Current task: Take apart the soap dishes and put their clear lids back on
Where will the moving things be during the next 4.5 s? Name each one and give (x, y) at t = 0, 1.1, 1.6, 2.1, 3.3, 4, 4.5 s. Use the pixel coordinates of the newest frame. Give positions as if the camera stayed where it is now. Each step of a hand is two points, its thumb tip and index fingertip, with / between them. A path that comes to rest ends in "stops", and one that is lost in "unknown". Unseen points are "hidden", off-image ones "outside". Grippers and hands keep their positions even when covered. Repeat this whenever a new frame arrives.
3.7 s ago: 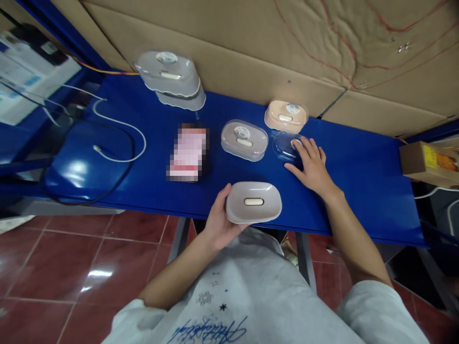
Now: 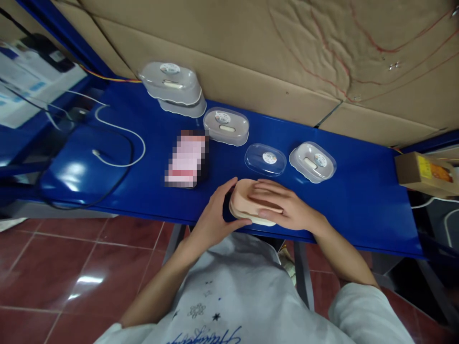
peach slotted soap tray: (254, 199) (267, 171) (246, 207) (238, 201) (247, 211) stops
clear lid with sticker: (265, 159) (265, 159) (265, 159) (264, 144) (251, 208) (252, 204) (251, 200)
cream soap dish base: (257, 219) (241, 213) (248, 208) (239, 201) (245, 212) (250, 207) (247, 211)
left hand: (250, 219)/(237, 180) (228, 208)/(230, 193) (222, 195)/(239, 195) (226, 198)/(230, 184) (223, 192)/(244, 191) (227, 191)/(247, 192) (226, 193)/(242, 188)
right hand: (259, 215)/(247, 196) (259, 214)/(248, 195) (258, 226)/(241, 219) (263, 169)/(261, 147) (264, 230)/(255, 208) (261, 226)/(256, 200) (262, 230)/(257, 192)

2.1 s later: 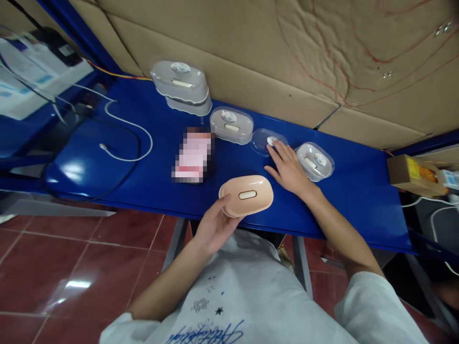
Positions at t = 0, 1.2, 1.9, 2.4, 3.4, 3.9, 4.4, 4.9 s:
cream soap dish base: (312, 163) (312, 163) (312, 163) (312, 163) hidden hidden (249, 213) (251, 210)
light grey slotted soap tray: (315, 162) (315, 162) (315, 162) (315, 162) (315, 162) (276, 193) (250, 212) (250, 210)
clear lid with sticker: (316, 160) (316, 160) (316, 160) (316, 160) (316, 160) (277, 193) (262, 185) (264, 172)
peach slotted soap tray: (246, 195) (256, 203) (257, 200) (256, 201) (269, 147) stops
clear lid with sticker: (269, 142) (258, 201) (258, 198) (259, 194) (271, 144) stops
cream soap dish base: (247, 195) (254, 203) (257, 200) (255, 204) (269, 148) stops
left hand: (233, 193)/(236, 180) (231, 186)/(250, 186) (233, 186)/(251, 188) (233, 187)/(247, 184) (245, 200)/(243, 176) (266, 224)/(260, 187) (244, 234)/(242, 192) (250, 231)/(249, 189)
right hand: (267, 167)/(266, 146) (269, 223)/(263, 201) (265, 220)/(262, 194) (267, 223)/(263, 187) (275, 168)/(282, 141) (276, 214)/(273, 190) (261, 202)/(258, 177) (256, 234)/(249, 204)

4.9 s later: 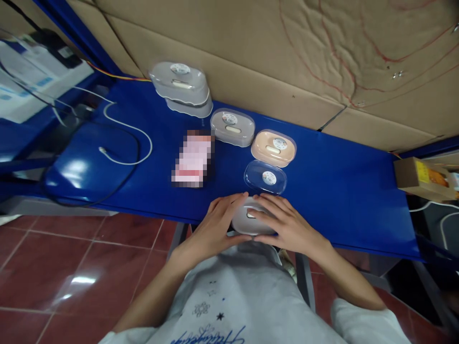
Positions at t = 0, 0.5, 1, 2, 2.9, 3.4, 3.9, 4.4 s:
cream soap dish base: (252, 215) (250, 222) (248, 231) (247, 211) (244, 205) (244, 205) (244, 201) (247, 205)
light grey slotted soap tray: (251, 217) (250, 215) (251, 211) (267, 179) (243, 205) (244, 205) (245, 203) (247, 207)
clear lid with sticker: (265, 178) (265, 178) (265, 178) (265, 178) (265, 178) (263, 174) (247, 199) (248, 204)
left hand: (250, 238)/(249, 194) (251, 239)/(244, 192) (244, 236)/(234, 189) (212, 218)/(215, 200) (226, 196)/(236, 191) (224, 198)/(229, 193) (224, 190)/(238, 189) (224, 192)/(242, 192)
right hand: (257, 241)/(250, 210) (254, 241)/(246, 217) (257, 228)/(248, 208) (253, 236)/(249, 230) (257, 228)/(241, 217) (265, 189)/(265, 166) (252, 225)/(251, 192) (256, 228)/(255, 196)

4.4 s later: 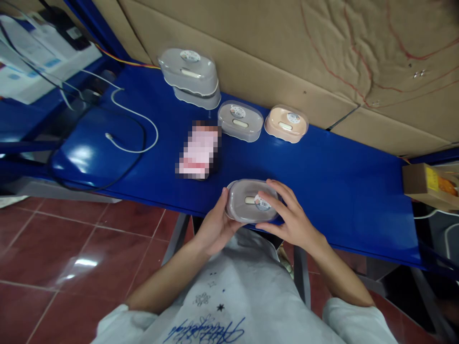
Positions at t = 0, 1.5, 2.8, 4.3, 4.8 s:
cream soap dish base: (251, 201) (280, 171) (309, 164) stops
light grey slotted soap tray: (251, 203) (280, 170) (310, 163) stops
clear lid with sticker: (252, 200) (280, 167) (312, 161) stops
grey slotted soap tray: (240, 122) (240, 122) (259, 205) (257, 204) (263, 197)
clear lid with sticker: (240, 118) (240, 118) (260, 199) (266, 165) (266, 165)
cream soap dish base: (240, 123) (240, 123) (260, 205) (255, 220) (260, 216)
left hand: (228, 186)/(245, 187) (235, 186)/(248, 180) (250, 223)/(236, 187) (247, 221)/(245, 190) (243, 221)/(244, 209)
right hand: (258, 225)/(260, 192) (278, 194)/(286, 166) (268, 219)/(264, 199) (265, 221)/(255, 207) (272, 211)/(259, 200)

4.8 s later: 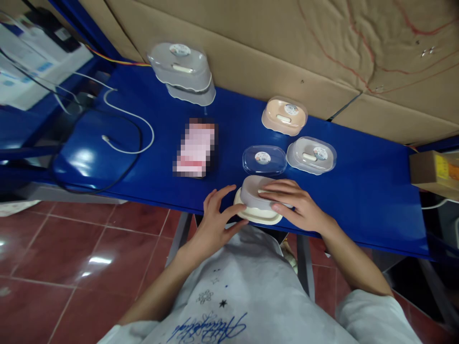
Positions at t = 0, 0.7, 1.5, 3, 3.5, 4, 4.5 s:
light grey slotted soap tray: (311, 157) (311, 157) (311, 157) (311, 157) (311, 157) (311, 157) (280, 203)
clear lid with sticker: (313, 154) (313, 154) (313, 154) (313, 154) (313, 154) (313, 154) (281, 201)
grey slotted soap tray: (261, 193) (269, 171) (268, 199) (255, 190) (254, 189) (254, 146) (254, 134)
clear lid with sticker: (264, 160) (264, 160) (264, 160) (255, 186) (255, 186) (255, 142) (254, 131)
cream soap dish base: (258, 212) (255, 208) (264, 214) (255, 190) (255, 191) (257, 148) (254, 136)
left hand: (243, 217)/(243, 206) (247, 221)/(249, 200) (253, 220)/(249, 191) (251, 208)/(234, 166) (249, 204)/(239, 168) (242, 195)/(238, 170) (258, 222)/(255, 184)
right hand: (272, 207)/(258, 196) (261, 222)/(253, 205) (280, 219)/(266, 208) (256, 203)/(253, 178) (251, 207)/(251, 183) (266, 164)/(267, 134) (277, 218)/(271, 201)

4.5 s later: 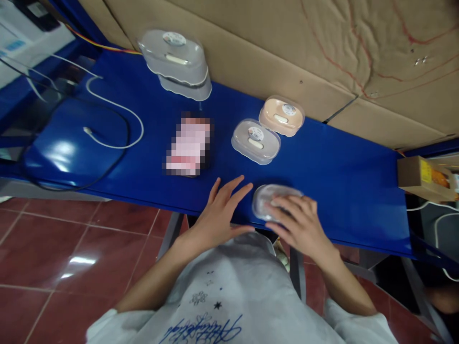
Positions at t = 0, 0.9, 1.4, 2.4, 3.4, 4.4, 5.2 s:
cream soap dish base: hidden hidden (260, 214) (260, 211) (266, 206) (262, 196) (313, 145)
light grey slotted soap tray: (275, 204) (259, 211) (267, 196) (277, 174) (266, 205) (263, 196) (315, 143)
clear lid with sticker: (277, 203) (282, 167) (282, 167) (282, 167) (291, 152) (265, 194) (316, 140)
grey slotted soap tray: (256, 142) (256, 142) (256, 142) (256, 142) (256, 142) (256, 142) (253, 167)
clear lid with sticker: (256, 140) (256, 140) (256, 140) (256, 140) (256, 140) (256, 140) (253, 163)
cream soap dish base: (255, 144) (255, 144) (255, 144) (255, 144) (255, 144) (255, 144) (252, 170)
left hand: (253, 223)/(251, 185) (252, 230)/(253, 193) (247, 224)/(254, 202) (249, 227)/(253, 202) (252, 219)/(260, 202) (256, 218)/(248, 178) (247, 198)/(251, 168)
right hand: (271, 219)/(266, 203) (256, 235)/(251, 216) (268, 211)/(261, 196) (276, 200)/(272, 185) (287, 175)/(289, 153) (271, 215)/(266, 203) (259, 202)/(253, 186)

